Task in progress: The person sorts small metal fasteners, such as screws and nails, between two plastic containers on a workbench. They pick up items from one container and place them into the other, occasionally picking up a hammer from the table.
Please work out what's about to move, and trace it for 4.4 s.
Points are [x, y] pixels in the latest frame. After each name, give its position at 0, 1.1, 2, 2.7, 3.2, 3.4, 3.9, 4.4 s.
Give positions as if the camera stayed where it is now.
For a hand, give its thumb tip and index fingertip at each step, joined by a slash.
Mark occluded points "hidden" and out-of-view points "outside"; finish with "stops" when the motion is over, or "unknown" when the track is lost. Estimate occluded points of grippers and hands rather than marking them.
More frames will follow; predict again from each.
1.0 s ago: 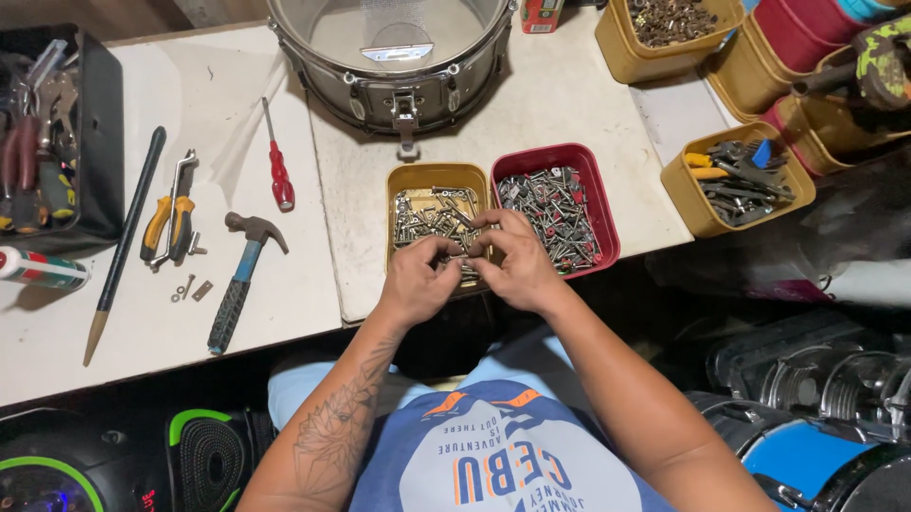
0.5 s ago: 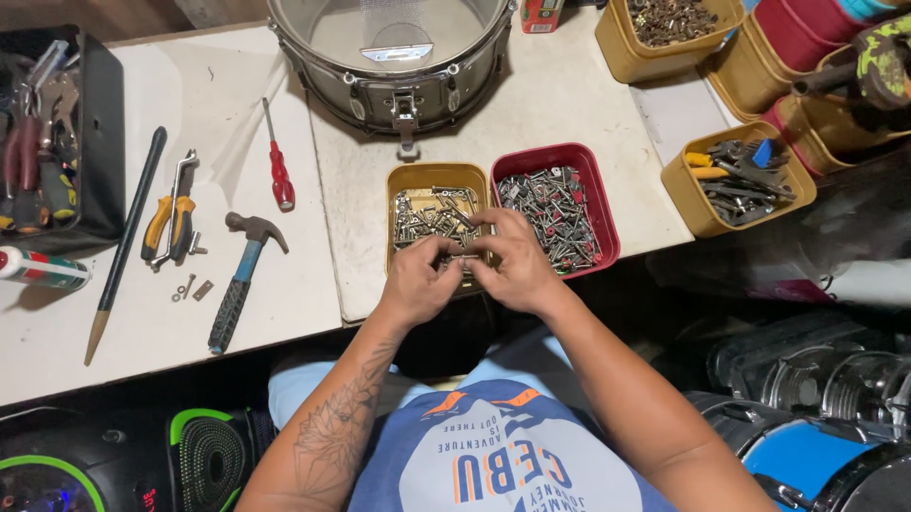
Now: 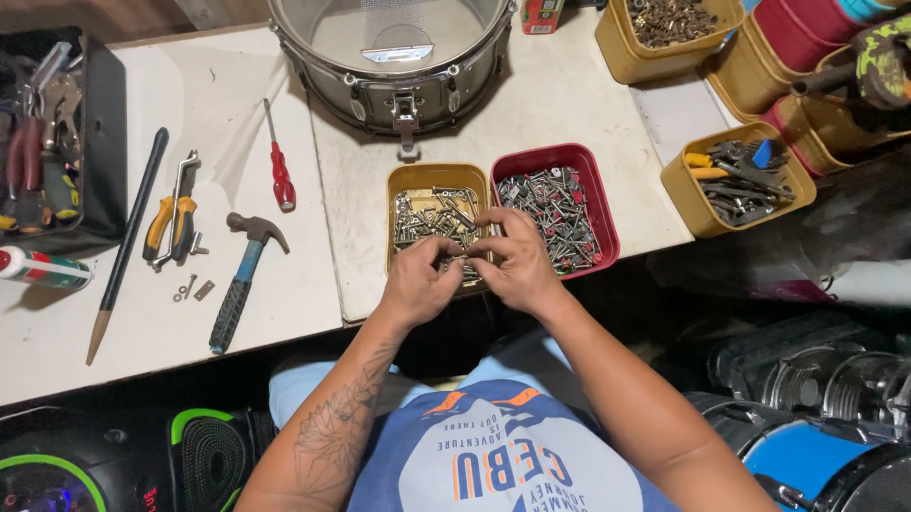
small metal screw: [460, 257] [459, 255] [459, 259] [460, 259] [457, 255] [458, 257] [458, 254] [466, 283]
left hand: [460, 260]/[459, 251] [455, 260]/[457, 250] [458, 264]/[457, 254] [458, 261]/[457, 256] [458, 258]/[460, 253] [459, 261]/[459, 256] [455, 256]/[459, 251] [472, 286]/[468, 279]
right hand: [470, 260]/[471, 253] [466, 258]/[465, 255] [471, 259]/[471, 256] [468, 259]/[468, 254] [467, 256]/[463, 252] [468, 258]/[467, 254] [467, 256]/[466, 252] [480, 286]/[478, 283]

